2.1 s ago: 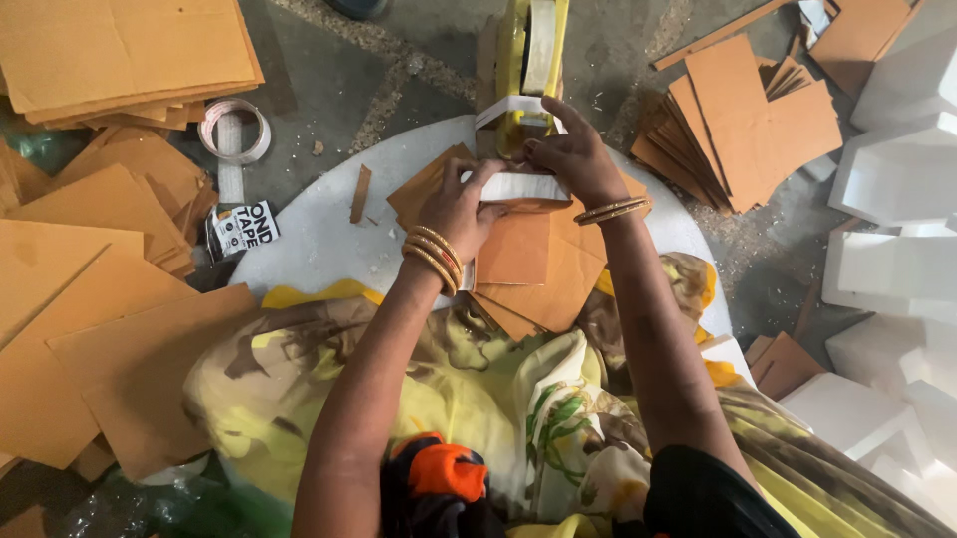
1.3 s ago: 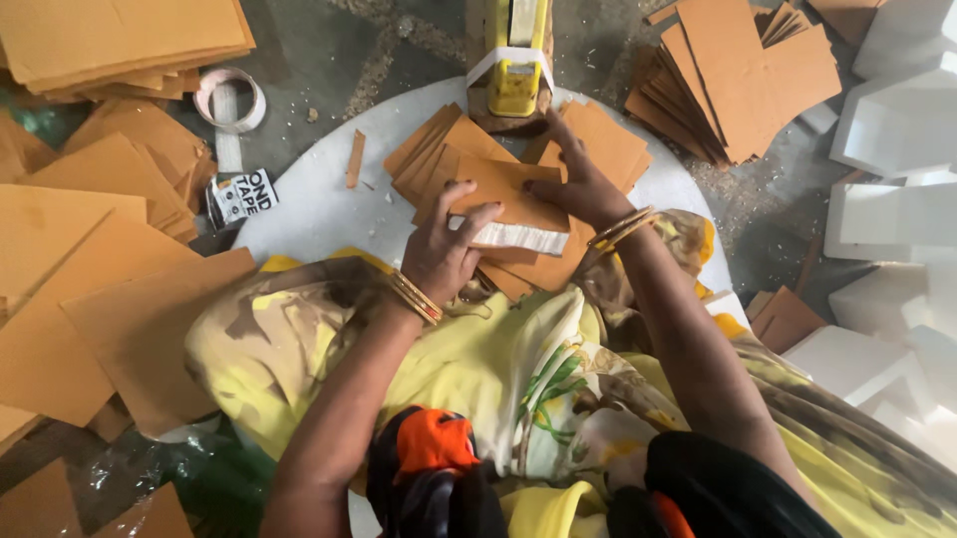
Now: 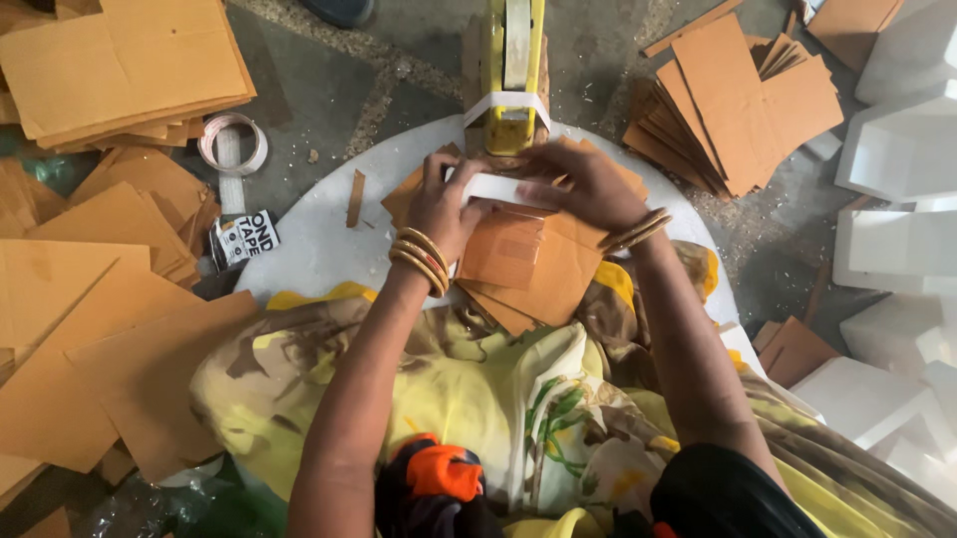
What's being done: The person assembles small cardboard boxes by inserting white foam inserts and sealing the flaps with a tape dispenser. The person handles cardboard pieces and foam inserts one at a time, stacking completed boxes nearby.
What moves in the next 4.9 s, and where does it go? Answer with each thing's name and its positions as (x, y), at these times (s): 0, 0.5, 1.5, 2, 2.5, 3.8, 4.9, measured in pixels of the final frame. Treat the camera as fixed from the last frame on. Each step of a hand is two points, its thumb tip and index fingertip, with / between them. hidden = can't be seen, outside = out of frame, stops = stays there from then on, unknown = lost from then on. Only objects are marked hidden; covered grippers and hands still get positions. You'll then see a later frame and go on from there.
cardboard-covered foam corner piece: (504, 224) (505, 219) (514, 213) (512, 217) (512, 215) (493, 219) (516, 241)
left hand: (491, 204)/(485, 165) (496, 195)/(483, 158) (501, 193)/(487, 161) (502, 202)/(491, 169) (505, 197)/(493, 165) (473, 244)/(458, 212) (476, 231)/(467, 207)
right hand: (525, 194)/(521, 159) (531, 135)/(539, 144) (560, 188)/(569, 165) (529, 131)/(547, 88) (526, 131)/(536, 87) (555, 168)/(540, 159) (528, 192)/(535, 168)

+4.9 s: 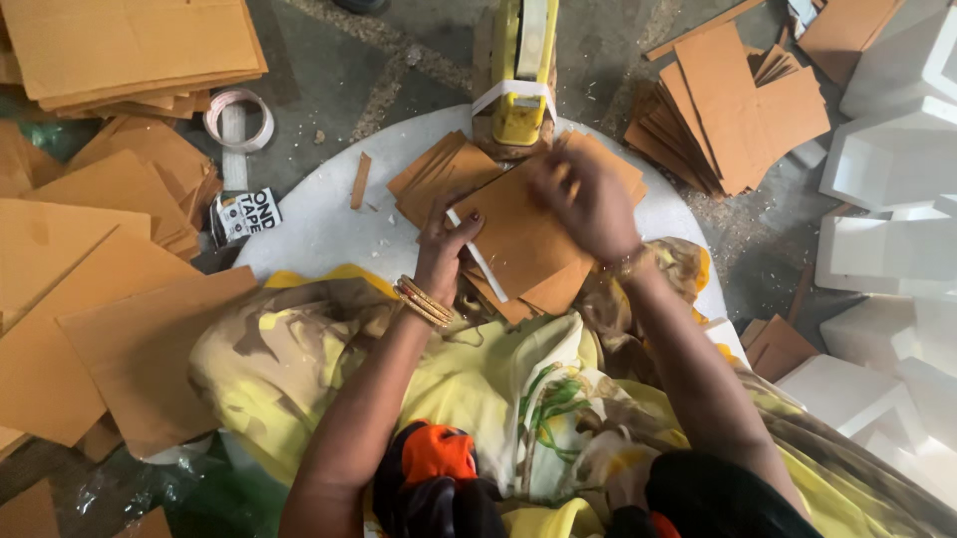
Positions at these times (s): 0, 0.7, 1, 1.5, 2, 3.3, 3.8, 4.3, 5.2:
cardboard-covered foam corner piece: (516, 232) (535, 225) (537, 218) (540, 210) (545, 210) (546, 249) (550, 259) (555, 264) (546, 258)
left hand: (477, 220)/(469, 196) (503, 192)/(505, 167) (510, 180)/(510, 162) (529, 171)/(514, 154) (525, 190)/(515, 156) (533, 265)/(520, 206) (536, 305)/(528, 229) (533, 312)/(518, 208) (510, 311)/(498, 205)
right hand: (533, 180)/(539, 159) (550, 165)/(542, 162) (550, 191)/(538, 168) (534, 203)/(554, 136) (535, 239)/(547, 169) (537, 175)/(543, 100) (562, 199)/(577, 133) (550, 214)/(575, 157) (550, 206)/(548, 200)

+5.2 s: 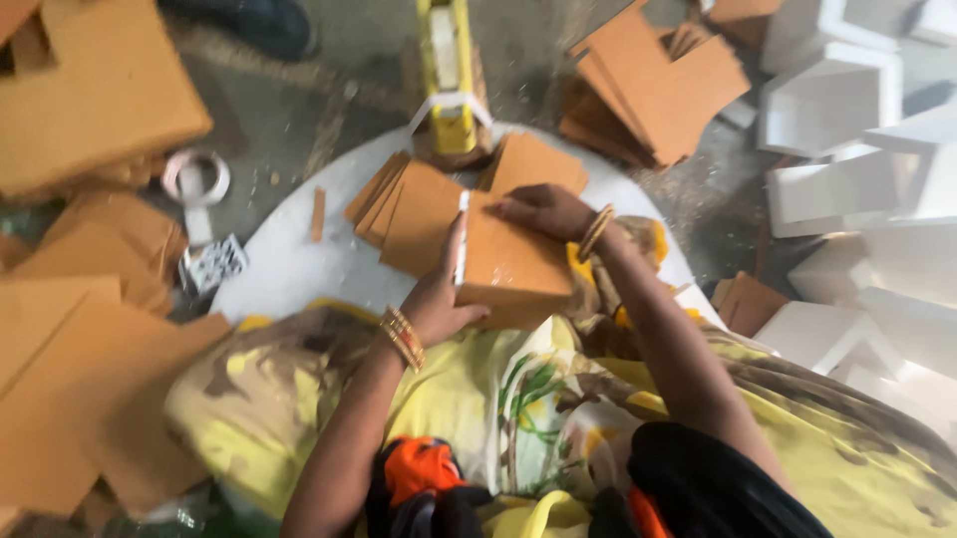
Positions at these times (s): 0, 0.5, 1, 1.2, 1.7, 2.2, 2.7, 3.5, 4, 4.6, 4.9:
white foam corner insert: hidden outside outside outside outside (926, 168) (892, 175) (740, 205) (727, 175) (669, 114) (501, 245)
large L-shaped cardboard sheet: (434, 221) (434, 221) (434, 221) (434, 221) (434, 221) (434, 221) (483, 235) (478, 237) (482, 236) (486, 230) (474, 211)
left hand: (485, 314)/(454, 214) (435, 281)/(422, 230) (422, 271)/(410, 229) (419, 268)/(402, 219) (397, 273)/(373, 208) (412, 254)/(388, 207) (423, 225)/(395, 194) (409, 221)/(395, 214) (413, 223)/(398, 216) (425, 217)/(406, 208) (418, 210)/(398, 198)
right hand: (506, 207)/(506, 203) (525, 246)/(516, 242) outside (733, 86)/(764, 64) (849, 188)/(908, 142) (839, 174)/(908, 161) (798, 212)/(871, 179) (779, 217)/(806, 209) (692, 214)/(724, 171) (762, 173)/(719, 160) (574, 258)/(526, 257)

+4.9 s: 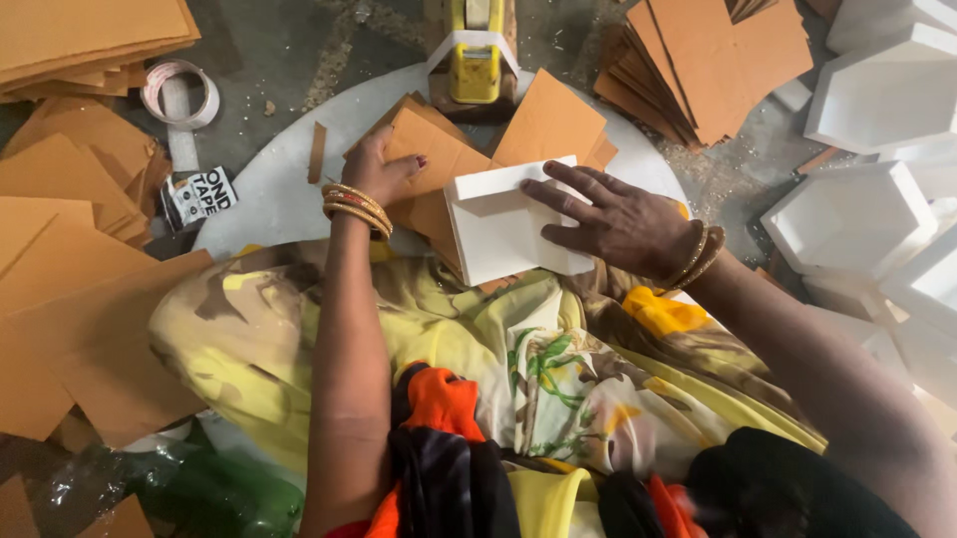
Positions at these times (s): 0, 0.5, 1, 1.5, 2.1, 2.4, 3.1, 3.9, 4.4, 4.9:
white foam corner insert: (516, 221) (510, 235) (499, 202) (514, 204) (503, 178) (503, 169) (500, 164) (507, 173) (506, 169) (478, 137)
large L-shaped cardboard sheet: (486, 167) (479, 172) (504, 149) (520, 142) (497, 185) (521, 182) (523, 182) (537, 183) (529, 175) (452, 135)
small L-shaped cardboard sheet: (721, 63) (721, 63) (721, 63) (721, 63) (721, 63) (721, 63) (724, 32) (718, 88) (730, 62) (518, 194)
left hand: (425, 159)/(405, 143) (425, 157)/(404, 142) (497, 201)/(467, 169) (478, 208)/(455, 164) (485, 188)/(454, 117) (473, 177)/(457, 123) (479, 177)/(459, 126) (467, 178)/(449, 125) (475, 174)/(457, 122) (488, 156)/(462, 101)
right hand: (587, 234)/(536, 227) (555, 257)/(572, 173) (526, 209)/(523, 140) (555, 128)/(581, 101) (511, 193)/(516, 144) (554, 142)/(562, 94) (689, 76)/outside (733, 127)/(821, 113) (662, 105)/(732, 24) (480, 267)/(486, 199)

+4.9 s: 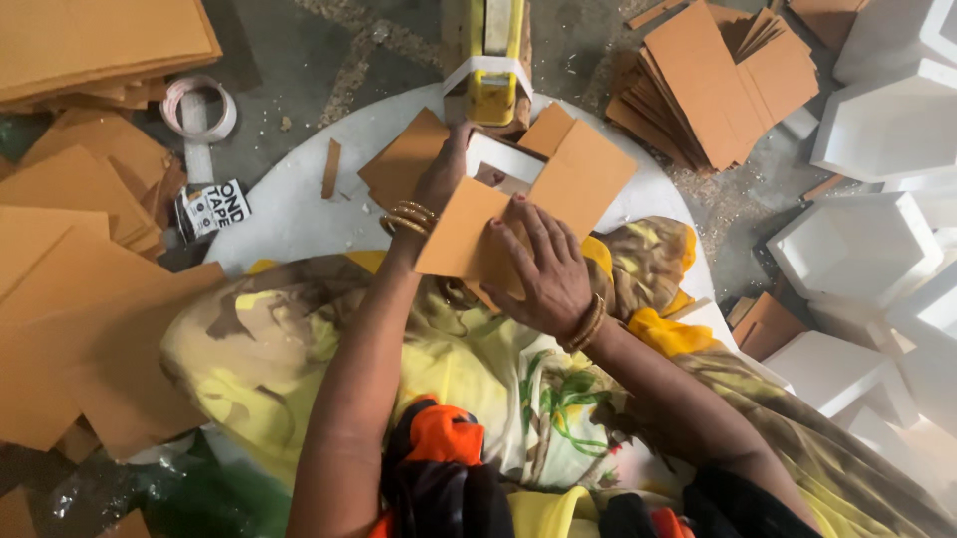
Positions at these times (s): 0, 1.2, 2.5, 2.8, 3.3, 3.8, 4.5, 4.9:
white foam corner insert: (501, 167) (482, 174) (482, 164) (489, 157) (489, 161) (487, 162) (503, 206) (495, 214)
large L-shaped cardboard sheet: (467, 157) (482, 147) (480, 139) (485, 136) (491, 139) (485, 140) (492, 182) (496, 185)
small L-shaped cardboard sheet: (531, 217) (492, 218) (488, 213) (487, 210) (490, 212) (489, 212) (495, 243) (495, 250)
left hand: (499, 175)/(475, 121) (476, 182)/(446, 143) (471, 176)/(460, 137) (476, 168)/(464, 128) (473, 172)/(466, 132) (470, 178)/(469, 129) (473, 219)/(488, 182) (465, 226)/(483, 192)
right hand: (489, 285)/(498, 220) (468, 264)/(468, 201) (509, 72)/(510, 74) (511, 194)/(509, 194) (503, 180)/(532, 175) (517, 115)/(528, 67) (526, 172)/(536, 108) (505, 161)/(515, 111)

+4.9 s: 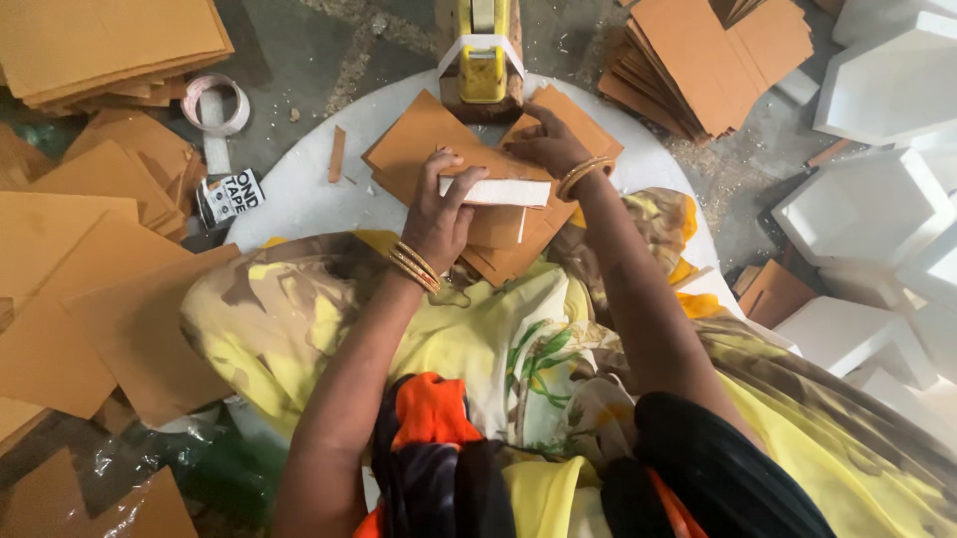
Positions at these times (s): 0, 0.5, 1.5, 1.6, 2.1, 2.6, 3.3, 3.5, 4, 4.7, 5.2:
white foam corner insert: (496, 194) (500, 220) (464, 148) (461, 152) (477, 159) (484, 143) (493, 145) (490, 146) (491, 146) (495, 210) (467, 143)
large L-shaped cardboard sheet: (496, 166) (495, 179) (460, 127) (460, 131) (476, 139) (482, 122) (491, 125) (488, 126) (489, 123) (489, 177) (462, 124)
small L-shaped cardboard sheet: (495, 226) (500, 245) (485, 197) (483, 199) (480, 202) (484, 195) (498, 195) (494, 196) (495, 197) (497, 234) (483, 190)
left hand: (466, 206)/(481, 169) (466, 230)/(486, 194) (464, 211)/(420, 153) (471, 181)/(426, 120) (465, 166)/(455, 133) (478, 152)/(467, 123) (484, 154)/(470, 124) (483, 155)/(472, 124) (481, 157)/(470, 127) (469, 214)/(477, 182) (446, 173)/(420, 146)
right hand: (505, 144)/(513, 95) (516, 193)/(525, 129) (510, 166)/(515, 130) (504, 169)/(508, 133) (511, 44)/(513, 53) (503, 179)/(502, 177) (542, 147)/(553, 142) (544, 103)/(551, 59) (505, 105)/(522, 35) (502, 158)/(531, 84) (524, 168)/(525, 153)

